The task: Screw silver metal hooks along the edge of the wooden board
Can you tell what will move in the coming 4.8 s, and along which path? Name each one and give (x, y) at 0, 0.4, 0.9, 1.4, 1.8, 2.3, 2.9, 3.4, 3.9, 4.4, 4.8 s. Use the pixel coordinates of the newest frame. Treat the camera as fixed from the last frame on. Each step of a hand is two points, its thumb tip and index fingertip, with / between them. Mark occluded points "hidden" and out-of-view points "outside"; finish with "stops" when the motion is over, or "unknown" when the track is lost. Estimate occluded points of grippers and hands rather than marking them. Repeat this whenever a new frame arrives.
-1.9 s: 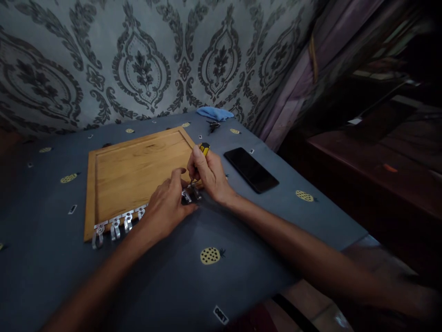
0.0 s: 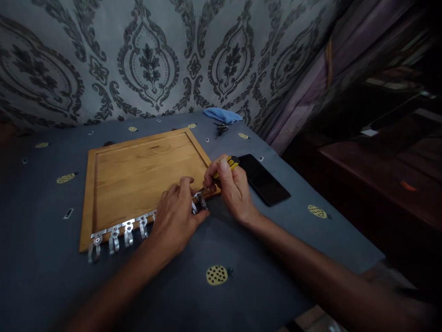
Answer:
yellow and black screwdriver: (222, 171) (228, 171) (223, 174) (221, 176) (220, 179) (219, 179) (215, 183) (221, 181) (218, 179) (214, 174) (213, 175)
right hand: (219, 157)/(213, 181) (236, 153)/(221, 176) (231, 156)/(218, 180) (224, 164)/(214, 183) (223, 171)/(213, 188) (218, 172)/(211, 189) (199, 183)/(202, 188) (214, 172)/(211, 182) (205, 177)/(207, 179) (203, 175)/(222, 164) (198, 179)/(211, 171)

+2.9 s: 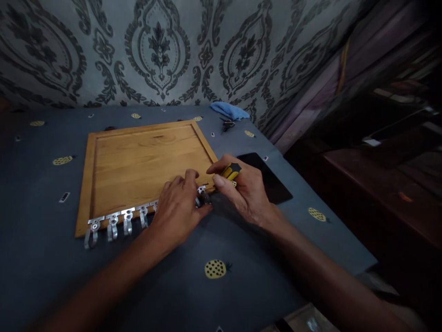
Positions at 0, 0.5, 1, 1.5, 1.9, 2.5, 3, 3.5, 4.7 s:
yellow and black screwdriver: (227, 176) (233, 175) (230, 173) (226, 167) (226, 167) (223, 164) (227, 166) (225, 164) (227, 160)
right hand: (211, 174)/(211, 181) (228, 164)/(221, 175) (216, 169)/(217, 172) (216, 166)/(234, 157) (210, 170)/(223, 164) (214, 166)/(227, 127) (209, 169)/(219, 158) (216, 165)/(230, 128) (216, 159)/(224, 149)

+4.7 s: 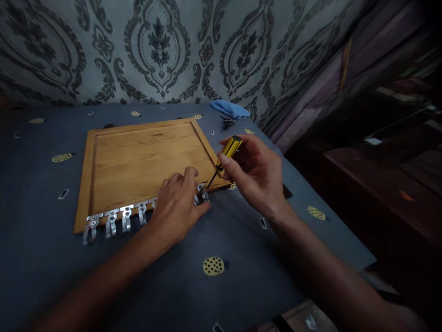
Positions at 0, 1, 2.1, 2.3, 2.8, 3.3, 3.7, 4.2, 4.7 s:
yellow and black screwdriver: (225, 157) (230, 157) (228, 157) (228, 156) (229, 153) (229, 145) (219, 163) (209, 162) (209, 162)
right hand: (214, 156)/(223, 146) (217, 154)/(230, 151) (213, 158)/(225, 156) (213, 159)/(226, 157) (214, 158)/(224, 155) (230, 137)/(235, 142) (214, 165)/(221, 165) (213, 175)/(210, 177) (209, 179)/(207, 184)

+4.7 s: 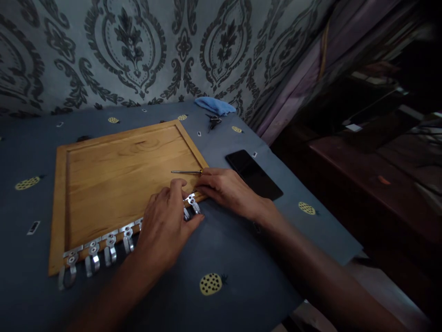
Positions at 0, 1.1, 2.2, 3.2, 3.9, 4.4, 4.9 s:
right hand: (198, 187)/(197, 192) (193, 188)/(191, 192) (198, 192)/(194, 193) (191, 189)/(185, 197) (184, 188)/(186, 193) (197, 187)/(187, 182) (189, 197)/(189, 196)

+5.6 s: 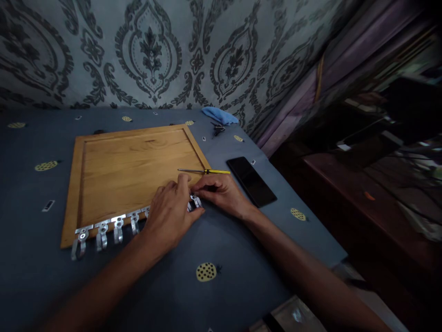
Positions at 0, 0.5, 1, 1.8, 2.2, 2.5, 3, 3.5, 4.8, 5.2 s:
yellow and black screwdriver: (207, 172) (207, 172) (207, 172) (207, 172) (207, 172) (207, 172) (207, 172) (207, 172) (230, 155) (228, 160)
right hand: (194, 192)/(191, 193) (194, 194)/(191, 196) (196, 194)/(189, 196) (196, 194)/(191, 196) (196, 194)/(190, 195) (197, 193)/(192, 195) (199, 195)/(189, 196) (198, 194)/(189, 196) (226, 150)/(231, 156) (218, 154)/(218, 165)

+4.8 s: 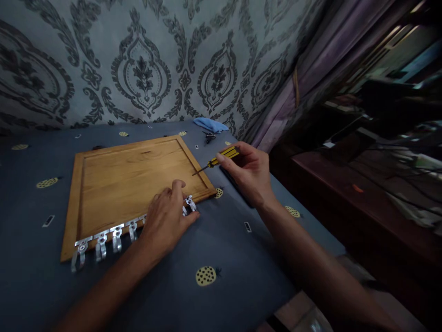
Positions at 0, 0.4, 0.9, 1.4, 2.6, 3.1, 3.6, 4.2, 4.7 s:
yellow and black screwdriver: (217, 160) (215, 163) (212, 171) (207, 172) (199, 169) (190, 166) (192, 166) (204, 160) (197, 167)
right hand: (213, 155)/(219, 160) (205, 159)/(208, 169) (208, 166)/(207, 172) (199, 170)/(202, 175) (190, 175)/(192, 170) (185, 167)/(185, 166) (187, 168)/(189, 166) (195, 159)/(199, 162) (188, 167)/(194, 168)

